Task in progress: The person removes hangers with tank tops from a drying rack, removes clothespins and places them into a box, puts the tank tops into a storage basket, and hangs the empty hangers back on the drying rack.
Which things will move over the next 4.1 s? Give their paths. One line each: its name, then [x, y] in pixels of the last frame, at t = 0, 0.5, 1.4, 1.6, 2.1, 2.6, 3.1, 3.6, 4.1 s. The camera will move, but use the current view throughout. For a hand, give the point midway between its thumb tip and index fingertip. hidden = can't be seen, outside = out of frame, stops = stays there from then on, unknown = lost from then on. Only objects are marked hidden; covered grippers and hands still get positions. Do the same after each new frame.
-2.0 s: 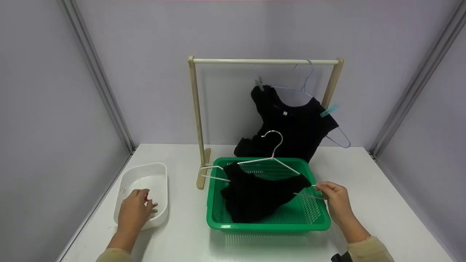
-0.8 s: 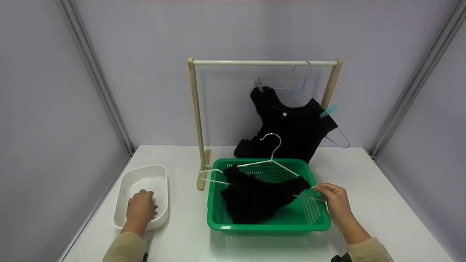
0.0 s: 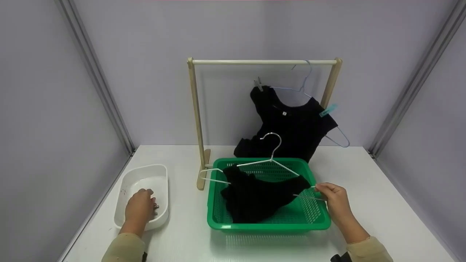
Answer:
left hand: [151, 197] [162, 181] [190, 163] [195, 163] [209, 165] [221, 167] [228, 171] [227, 173] [226, 174]

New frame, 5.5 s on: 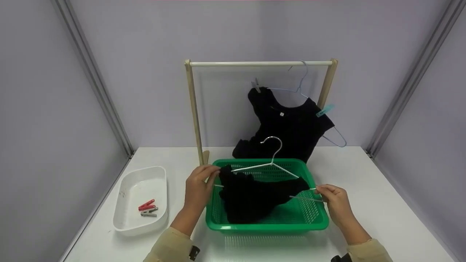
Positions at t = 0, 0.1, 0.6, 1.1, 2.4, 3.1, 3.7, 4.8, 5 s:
white wire hanger: [272, 166] [272, 166] [274, 164] [276, 162] [275, 161] [275, 161] [278, 155] stops
left hand: [219, 171] [217, 170] [208, 167] [202, 167] [198, 175] [194, 178] [199, 182] [213, 188] [216, 187]

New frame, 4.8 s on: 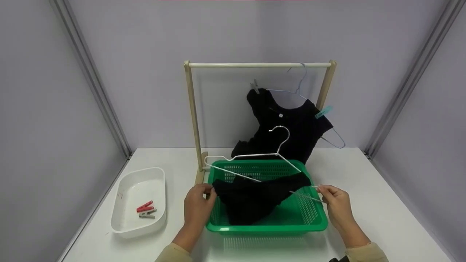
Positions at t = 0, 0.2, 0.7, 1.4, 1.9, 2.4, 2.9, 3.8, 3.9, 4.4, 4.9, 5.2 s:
white wire hanger: [277, 157] [276, 157] [274, 157] [272, 158] [272, 158] [271, 158] [272, 159] [267, 165] [267, 164] [265, 164] [263, 163] [262, 162]
left hand: [212, 189] [215, 189] [223, 192] [228, 197] [228, 193] [224, 185] [219, 173] [221, 173] [221, 173] [221, 177] stops
right hand: [316, 188] [316, 188] [313, 187] [312, 188] [313, 187] [312, 187] [313, 189] [311, 190] [311, 189] [311, 185] [310, 179] [309, 176]

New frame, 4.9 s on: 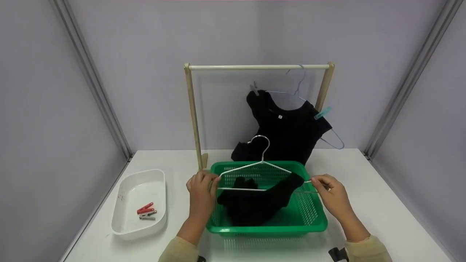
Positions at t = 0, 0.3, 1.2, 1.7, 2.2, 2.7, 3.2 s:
right hand: [310, 180] [308, 177] [287, 172] [288, 175] [289, 175] [293, 173] unknown

